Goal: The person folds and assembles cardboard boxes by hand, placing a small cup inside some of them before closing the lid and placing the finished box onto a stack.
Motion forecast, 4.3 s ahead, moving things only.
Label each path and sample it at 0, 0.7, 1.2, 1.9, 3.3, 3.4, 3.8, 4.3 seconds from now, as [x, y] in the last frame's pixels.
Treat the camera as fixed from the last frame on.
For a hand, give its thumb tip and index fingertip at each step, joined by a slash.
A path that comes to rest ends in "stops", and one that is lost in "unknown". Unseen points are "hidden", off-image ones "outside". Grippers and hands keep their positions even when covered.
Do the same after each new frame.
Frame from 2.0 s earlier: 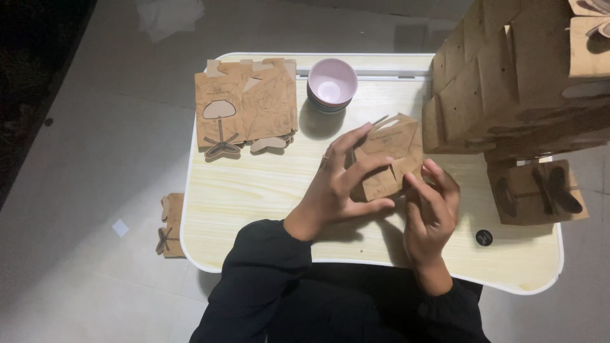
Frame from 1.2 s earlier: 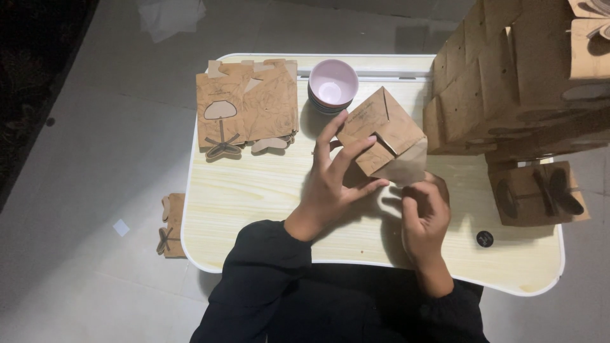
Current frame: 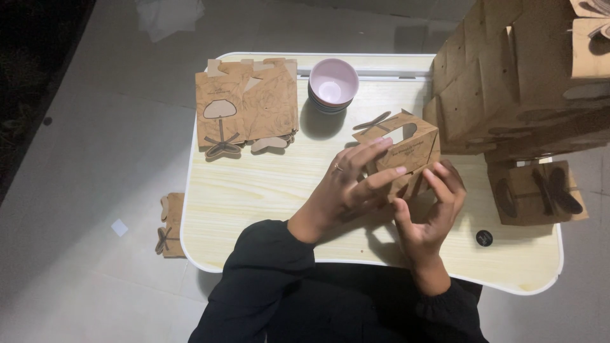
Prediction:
left hand: [398, 193]/[406, 173] [394, 180]/[410, 172] [397, 188]/[416, 185] [397, 188]/[413, 180] [388, 181]/[409, 176] [386, 179]/[408, 175] [387, 180]/[408, 174] [391, 181]/[400, 174]
right hand: [393, 201]/[429, 173] [440, 209]/[443, 185] [448, 201]/[453, 201] [400, 198]/[438, 181] [393, 196]/[415, 175] [392, 196]/[414, 175] [391, 198]/[411, 173] [396, 199]/[435, 176]

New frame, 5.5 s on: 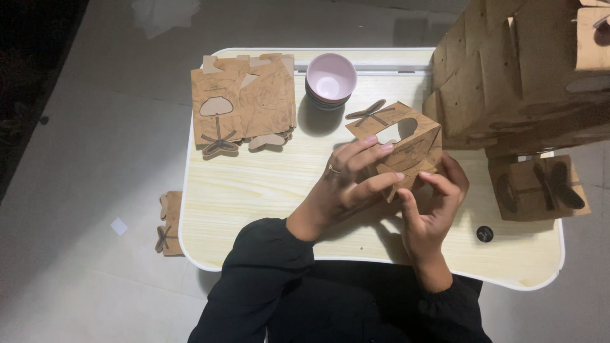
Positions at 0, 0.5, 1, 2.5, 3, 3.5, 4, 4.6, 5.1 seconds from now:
brown cardboard gift box: [402, 146] [405, 149] [411, 137] [383, 166] [383, 165] [378, 160] [377, 154] [384, 156] [383, 158]
left hand: [396, 184]/[401, 176] [393, 182]/[401, 177] [381, 166]/[403, 167] [353, 186]/[349, 145] [346, 179]/[366, 158] [355, 151]/[345, 158] [331, 147]/[330, 136] [347, 144]/[354, 132] [362, 146]/[361, 133]
right hand: [403, 190]/[430, 176] [424, 187]/[445, 179] [427, 181]/[449, 162] [433, 184]/[431, 165] [430, 191]/[420, 166] [430, 179]/[428, 158] [420, 178]/[424, 152] [432, 185]/[421, 149] [438, 185]/[414, 152]

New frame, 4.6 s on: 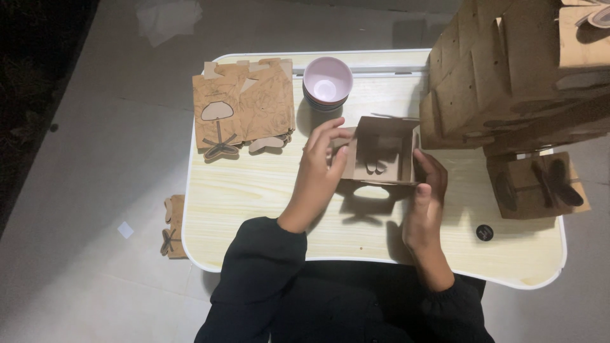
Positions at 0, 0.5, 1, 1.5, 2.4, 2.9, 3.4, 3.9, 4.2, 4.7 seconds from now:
left hand: [344, 146]/[351, 134] [357, 147]/[358, 135] [373, 191]/[357, 132] [369, 189]/[356, 130] [356, 162]/[356, 141] [346, 152]/[353, 122] [356, 176]/[351, 120] [357, 192]/[356, 125] [345, 188]/[351, 126] [332, 161]/[349, 117]
right hand: [429, 185]/[419, 150] [434, 185]/[411, 153] [402, 180]/[412, 150] [385, 187]/[386, 178] [386, 191]/[387, 185] [389, 192]/[387, 183] [398, 191]/[405, 187] [395, 194]/[399, 187] [391, 194]/[393, 187] [393, 196]/[398, 190]

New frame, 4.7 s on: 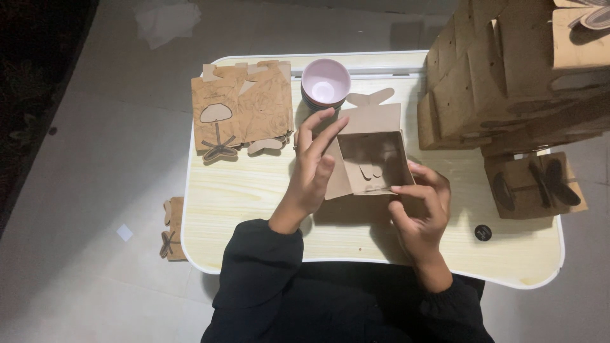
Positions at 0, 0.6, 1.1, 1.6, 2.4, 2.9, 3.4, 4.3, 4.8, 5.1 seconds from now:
small pink cup: [326, 82] [326, 82] [326, 82] [326, 82] [326, 82] [334, 75] [335, 74] [372, 152] [372, 160] [372, 159]
left hand: [330, 160]/[346, 117] [356, 193]/[357, 132] [364, 206]/[355, 119] [370, 189]/[355, 119] [370, 197]/[371, 126] [379, 186]/[359, 148] [380, 186]/[359, 150] [368, 199]/[359, 127] [365, 200]/[361, 130] [367, 202]/[363, 131]
right hand: [391, 195]/[395, 190] [392, 189]/[394, 182] [398, 188]/[398, 180] [391, 181]/[395, 169] [383, 160]/[382, 144] [354, 99]/[341, 97] [353, 95]/[343, 90] [382, 179]/[378, 173] [391, 183]/[381, 181] [378, 187]/[381, 182]

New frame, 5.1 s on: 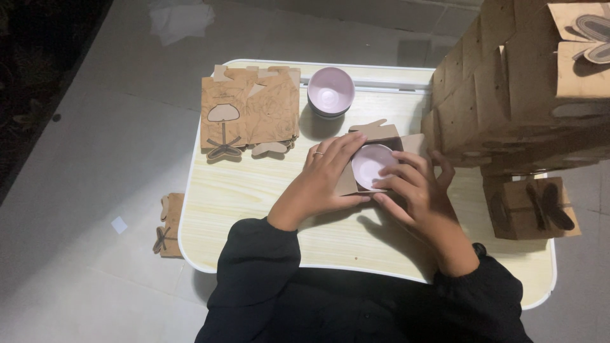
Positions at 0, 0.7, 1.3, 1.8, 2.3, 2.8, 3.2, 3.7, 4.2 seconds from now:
left hand: [366, 208]/[367, 139] [359, 198]/[357, 134] [361, 197]/[357, 134] [360, 201]/[359, 137] [367, 199]/[359, 132] [348, 173]/[331, 118] [353, 193]/[331, 122] [343, 190]/[368, 167] [347, 183]/[368, 166]
right hand: [377, 194]/[381, 190] [428, 174]/[425, 175] [438, 173]/[427, 187] [401, 178]/[394, 170] [393, 174]/[386, 158] [393, 175]/[387, 158] [393, 176]/[387, 159] [412, 178]/[388, 158] [404, 203]/[388, 157]

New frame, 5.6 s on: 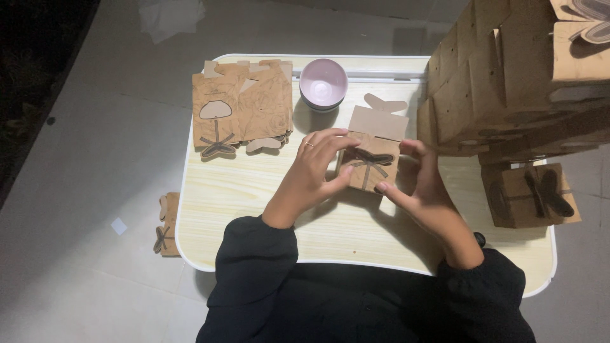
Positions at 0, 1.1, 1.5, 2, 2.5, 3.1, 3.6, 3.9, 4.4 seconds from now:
left hand: [353, 170]/[359, 144] [360, 180]/[368, 167] [368, 180]/[366, 167] [370, 176]/[367, 167] [365, 168]/[359, 163] [361, 166]/[356, 163] [359, 161]/[355, 157] [364, 166]/[356, 156] [364, 171]/[363, 165]
right hand: [375, 188]/[403, 142] [389, 171]/[382, 153] [380, 175]/[378, 164] [382, 171]/[375, 156] [390, 170]/[381, 162] [391, 169]/[386, 163] [390, 171]/[381, 165] [388, 170]/[376, 164] [395, 166]/[380, 162]

